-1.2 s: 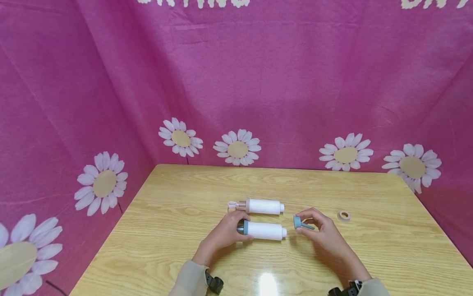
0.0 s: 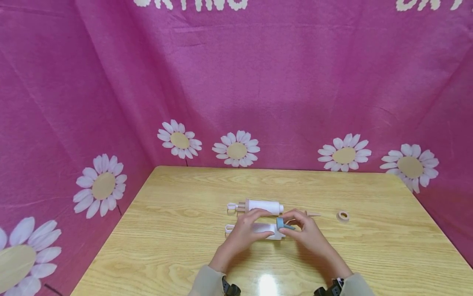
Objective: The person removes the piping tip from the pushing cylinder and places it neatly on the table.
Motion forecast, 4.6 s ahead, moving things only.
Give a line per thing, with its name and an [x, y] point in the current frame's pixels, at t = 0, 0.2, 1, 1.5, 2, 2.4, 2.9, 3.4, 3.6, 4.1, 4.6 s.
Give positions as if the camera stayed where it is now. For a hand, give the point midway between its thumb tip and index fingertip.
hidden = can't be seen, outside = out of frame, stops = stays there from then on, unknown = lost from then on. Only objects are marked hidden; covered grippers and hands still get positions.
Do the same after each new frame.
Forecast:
blue screw ring: [280, 223] [278, 223] [275, 223] [275, 225] [278, 228] [277, 227] [277, 226] [282, 225] [284, 225] [299, 226] [316, 227]
blue piping tip: [287, 227] [286, 228] [283, 226] [284, 228] [272, 228] [271, 226] [271, 225] [268, 223] [267, 223] [274, 223] [286, 226]
left hand: [274, 220] [278, 221] [275, 220] [276, 222] [276, 224] [276, 223] [275, 222] [270, 221] [269, 221] [275, 221] [288, 224]
right hand: [281, 220] [279, 222] [289, 223] [289, 224] [287, 224] [283, 220] [278, 221] [282, 221] [285, 222] [299, 222] [316, 224]

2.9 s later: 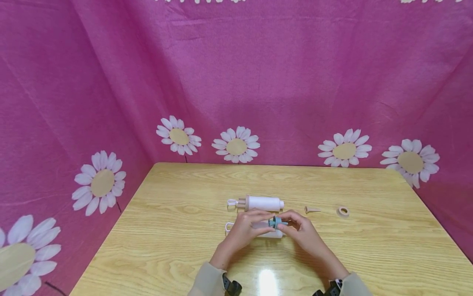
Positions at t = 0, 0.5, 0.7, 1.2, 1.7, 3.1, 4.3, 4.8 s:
blue screw ring: [278, 222] [282, 221] [285, 222] [299, 222] [317, 224] [357, 229] [359, 236] [362, 238]
blue piping tip: [271, 222] [269, 220] [268, 219] [274, 219] [287, 223] [320, 230] [321, 231] [324, 232]
left hand: [275, 219] [270, 218] [269, 217] [275, 218] [288, 220] [321, 227] [321, 228] [324, 230]
right hand: [278, 218] [283, 218] [285, 218] [299, 219] [316, 220] [357, 226] [355, 232] [355, 233]

